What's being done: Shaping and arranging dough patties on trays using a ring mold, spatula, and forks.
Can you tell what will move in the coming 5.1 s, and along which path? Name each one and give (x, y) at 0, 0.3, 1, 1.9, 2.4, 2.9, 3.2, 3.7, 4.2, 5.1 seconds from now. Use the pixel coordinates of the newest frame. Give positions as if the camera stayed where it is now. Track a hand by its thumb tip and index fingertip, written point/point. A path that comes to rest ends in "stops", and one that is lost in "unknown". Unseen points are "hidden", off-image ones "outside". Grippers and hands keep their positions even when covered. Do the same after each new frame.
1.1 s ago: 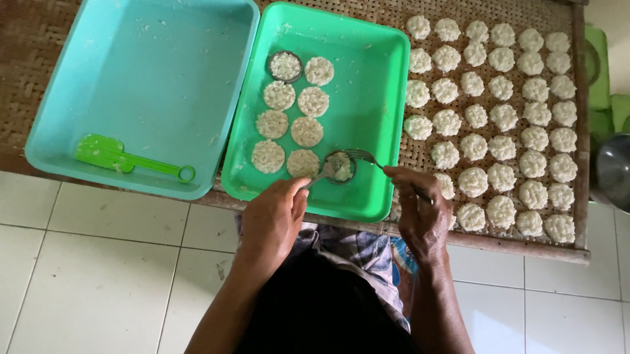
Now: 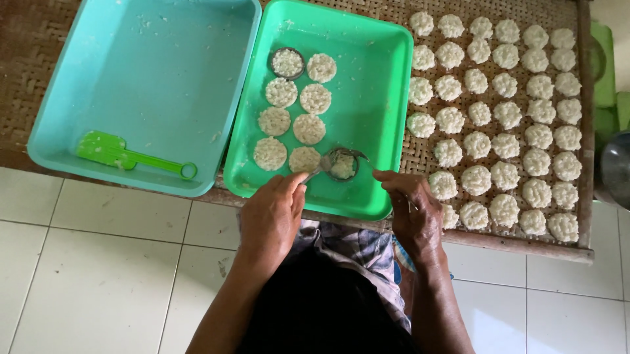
small silver fork: (315, 173) (315, 173) (313, 178) (314, 177) (321, 171) (301, 168) (300, 174) (299, 176) (303, 186) (310, 185)
larger dark metal fork: (377, 171) (378, 173) (382, 176) (377, 167) (380, 167) (382, 169) (372, 170) (386, 174) (368, 182) (388, 180)
left hand: (302, 189)/(306, 176) (303, 191)/(306, 177) (297, 198)/(302, 184) (302, 194)/(306, 183) (308, 187)/(312, 173) (288, 186)/(293, 170) (286, 192)/(291, 177) (284, 193)/(288, 180) (290, 204)/(293, 191) (295, 205)/(299, 189)
right hand: (391, 183)/(383, 187) (392, 184)/(385, 189) (401, 185)/(393, 189) (395, 172)/(387, 177) (398, 174)/(390, 180) (402, 178)/(394, 185) (390, 179)/(381, 183) (410, 180)/(403, 184) (377, 183)/(367, 183) (413, 180)/(402, 181)

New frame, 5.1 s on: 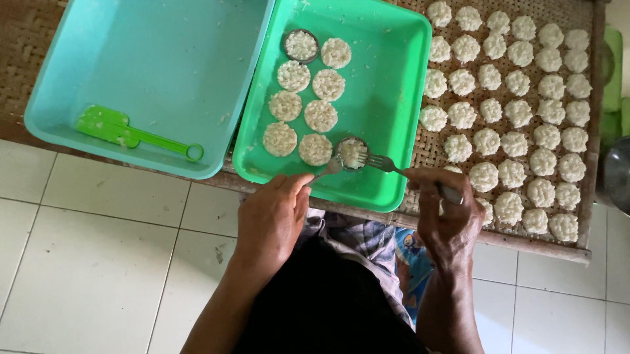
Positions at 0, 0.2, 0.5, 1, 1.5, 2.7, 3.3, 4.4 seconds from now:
small silver fork: (322, 174) (328, 180) (328, 178) (331, 172) (330, 165) (340, 160) (333, 158) (336, 172)
larger dark metal fork: (404, 173) (396, 177) (402, 174) (400, 168) (406, 161) (405, 161) (398, 156) (408, 171)
left hand: (306, 193)/(310, 178) (313, 197)/(317, 184) (315, 196)/(317, 184) (317, 189)/(319, 178) (317, 181)/(318, 168) (330, 176)/(332, 163) (322, 174)/(322, 161) (321, 190)/(327, 178)
right hand: (429, 175)/(419, 174) (415, 175)/(403, 176) (427, 180)/(417, 181) (422, 173)/(412, 175) (433, 167)/(420, 165) (424, 167)/(413, 167) (416, 166)/(407, 166) (432, 177)/(422, 177)

